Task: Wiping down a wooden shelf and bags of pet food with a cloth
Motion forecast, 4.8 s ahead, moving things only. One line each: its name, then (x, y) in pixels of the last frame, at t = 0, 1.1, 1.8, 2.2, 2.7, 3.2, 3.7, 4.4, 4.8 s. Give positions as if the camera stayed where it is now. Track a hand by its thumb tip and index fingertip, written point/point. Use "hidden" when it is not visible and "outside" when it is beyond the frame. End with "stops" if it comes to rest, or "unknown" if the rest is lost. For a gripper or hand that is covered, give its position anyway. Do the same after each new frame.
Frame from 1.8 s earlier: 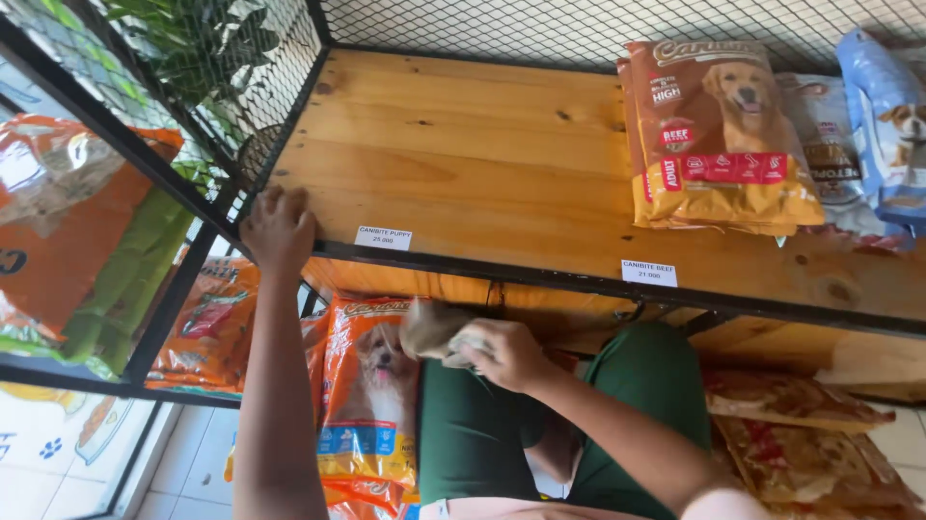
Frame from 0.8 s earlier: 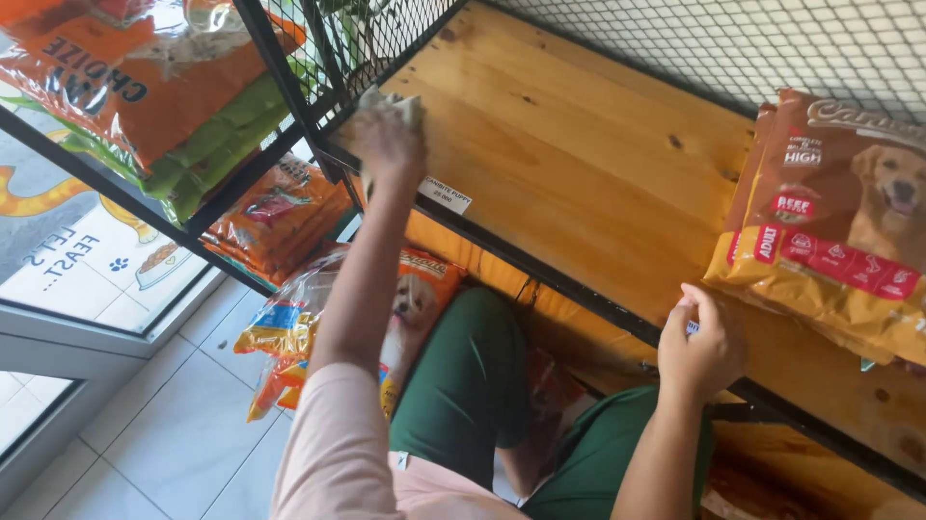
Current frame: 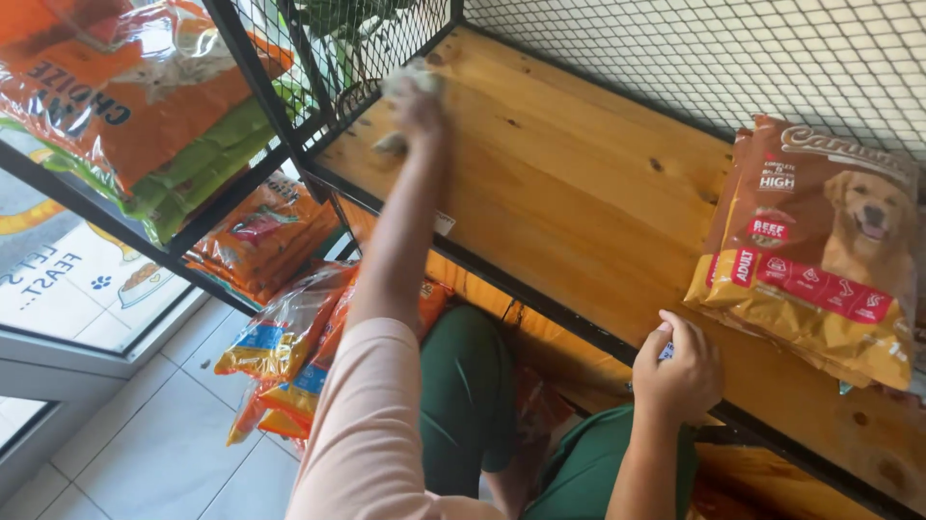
pale grey cleaning cloth: (409, 90) (658, 110) (646, 333) (805, 466) (692, 341) (653, 254) (710, 139) (670, 371) (699, 338)
left hand: (436, 105)/(412, 89) (651, 146)/(651, 126) (629, 363)/(637, 324) (642, 450)/(704, 406) (558, 236)/(564, 211) (563, 241)/(567, 218) (566, 235)/(568, 212) (562, 241)/(564, 218) (560, 240)/(563, 220)
right hand: (668, 330)/(666, 316) (674, 325)/(671, 308) (665, 389)/(653, 330) (801, 483)/(847, 497) (678, 378)/(685, 367) (666, 199)/(673, 198) (692, 145)/(708, 137) (693, 365)/(683, 349) (727, 315)/(710, 294)

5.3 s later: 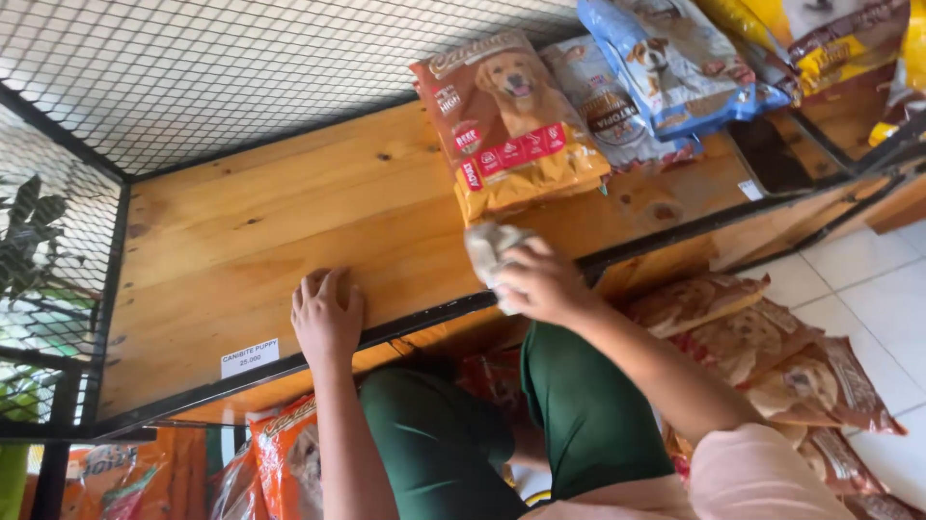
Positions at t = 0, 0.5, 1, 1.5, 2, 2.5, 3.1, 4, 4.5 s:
pale grey cleaning cloth: (493, 256) (672, 245) (712, 453) (681, 426) (682, 420) (733, 450) outside (609, 337) (622, 289)
brown and yellow Canibite dog food bag: (735, 347) (735, 347) (735, 347) (735, 347) (737, 349) (763, 359) (755, 387) (545, 349) (529, 361)
left hand: (355, 292)/(346, 274) (358, 292)/(349, 271) (340, 296)/(343, 286) (636, 352)/(655, 326) (651, 399)/(653, 387) (649, 402)/(650, 388) (670, 365)/(678, 362) (549, 379)/(527, 349) (556, 379)/(531, 343)
right hand: (505, 288)/(500, 280) (674, 257)/(672, 266) (734, 431)/(724, 428) (697, 395)/(708, 404) (690, 387)/(684, 389) (734, 406)/(751, 417) (810, 497)/(798, 468) (643, 370)/(631, 326) (616, 313)/(653, 284)

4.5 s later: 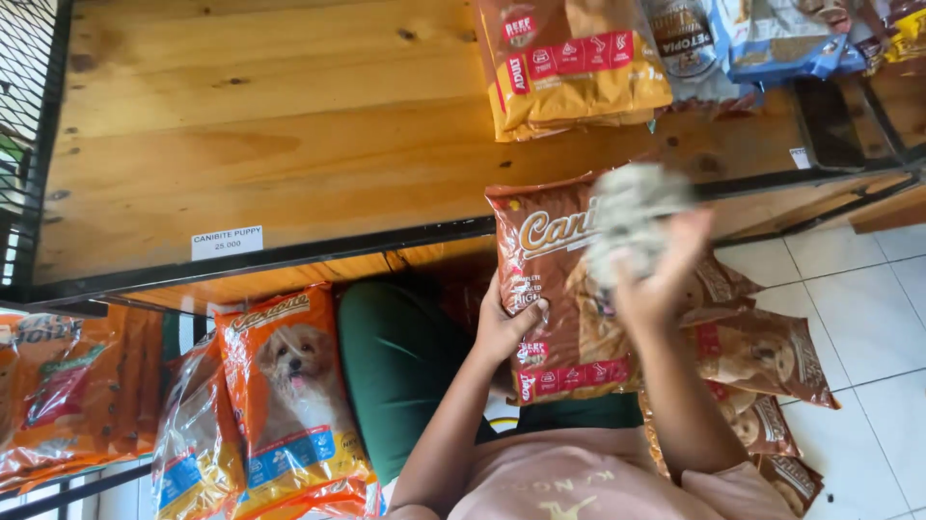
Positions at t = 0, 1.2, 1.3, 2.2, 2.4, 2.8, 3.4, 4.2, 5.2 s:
pale grey cleaning cloth: (634, 220) (603, 171) (575, 206) (660, 325) (640, 309) (674, 275) (580, 374) (603, 344) (608, 369)
brown and yellow Canibite dog food bag: (567, 289) (579, 307) (581, 303) (616, 263) (619, 271) (604, 267) (623, 272) (593, 280) (624, 312)
left hand: (547, 307)/(525, 269) (549, 312)/(527, 273) (548, 313)/(527, 273) (527, 301)/(507, 273) (525, 293)/(500, 275) (516, 333)/(514, 326) (525, 326)/(520, 323) (541, 329)/(532, 316) (501, 339)/(474, 308)
right hand: (622, 245)/(670, 217) (595, 194)/(607, 189) (561, 236)/(579, 229) (671, 310)/(653, 297) (602, 327)/(620, 286) (663, 285)/(697, 243) (581, 394)/(569, 381) (624, 343)/(613, 336) (612, 333)/(603, 330)

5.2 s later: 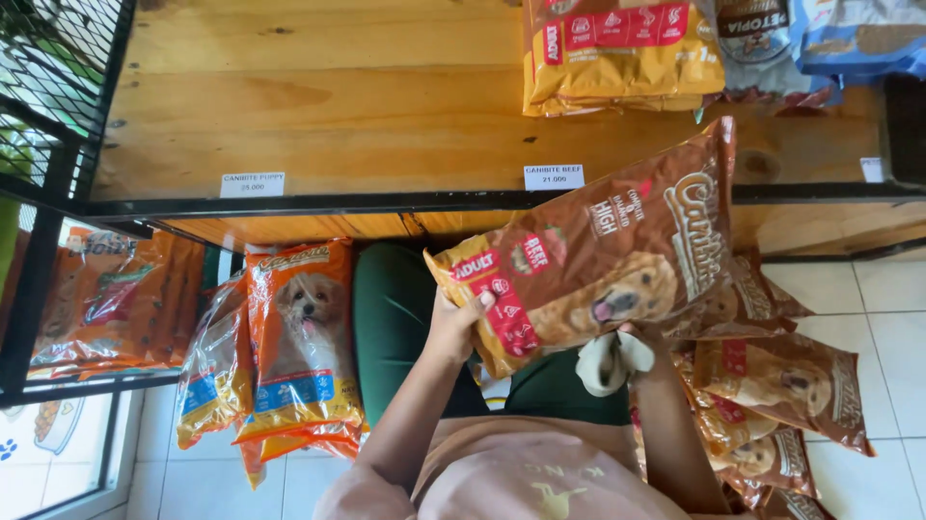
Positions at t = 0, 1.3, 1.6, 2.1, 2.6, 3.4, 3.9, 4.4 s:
pale grey cleaning cloth: (612, 361) (663, 191) (803, 241) (503, 232) (598, 212) (707, 220) (684, 269) (635, 263)
brown and yellow Canibite dog food bag: (593, 260) (560, 270) (578, 255) (599, 245) (580, 260) (580, 260) (464, 226) (391, 147)
left hand: (499, 302)/(480, 270) (499, 313)/(472, 253) (505, 304)/(483, 250) (497, 312)/(469, 254) (506, 305)/(480, 252) (492, 295)/(469, 253) (389, 342)/(328, 285) (432, 227)/(443, 198)
right hand: (623, 326)/(614, 321) (682, 195)/(688, 207) (874, 237)/(877, 228) (515, 261)/(517, 246) (550, 260)/(554, 241) (691, 238)/(721, 228) (716, 260)/(722, 248) (667, 255)/(665, 235)

